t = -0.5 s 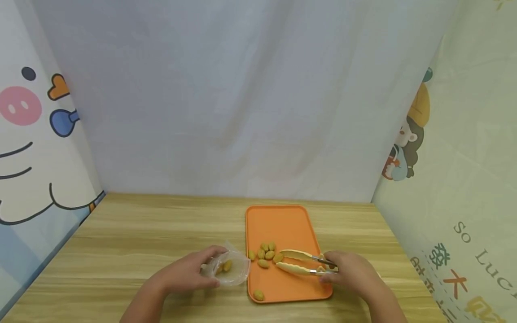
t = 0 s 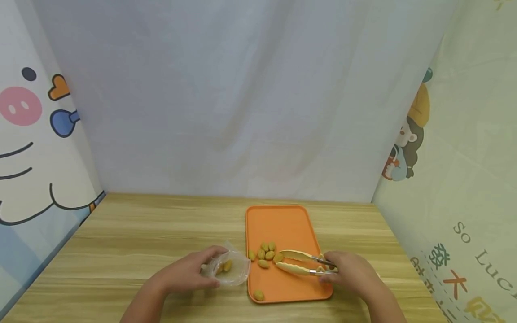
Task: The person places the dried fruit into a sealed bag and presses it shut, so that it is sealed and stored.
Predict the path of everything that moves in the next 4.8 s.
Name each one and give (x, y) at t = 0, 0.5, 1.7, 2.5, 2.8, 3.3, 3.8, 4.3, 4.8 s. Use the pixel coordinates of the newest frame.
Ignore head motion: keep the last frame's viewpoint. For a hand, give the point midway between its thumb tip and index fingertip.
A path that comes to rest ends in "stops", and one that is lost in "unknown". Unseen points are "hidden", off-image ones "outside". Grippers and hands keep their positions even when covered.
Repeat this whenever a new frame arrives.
yellow-brown almond: (278, 257) (276, 255) (276, 253) (279, 254) (279, 252) (278, 250) (277, 249) (275, 248) (271, 249)

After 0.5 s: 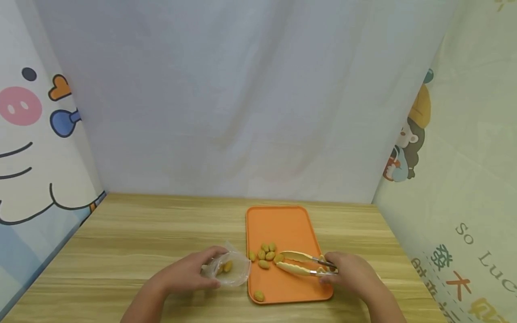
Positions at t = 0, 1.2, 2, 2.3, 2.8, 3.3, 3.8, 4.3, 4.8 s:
yellow-brown almond: (279, 258) (278, 257) (282, 258) (281, 255) (280, 253) (280, 253) (278, 252) (273, 253) (267, 257)

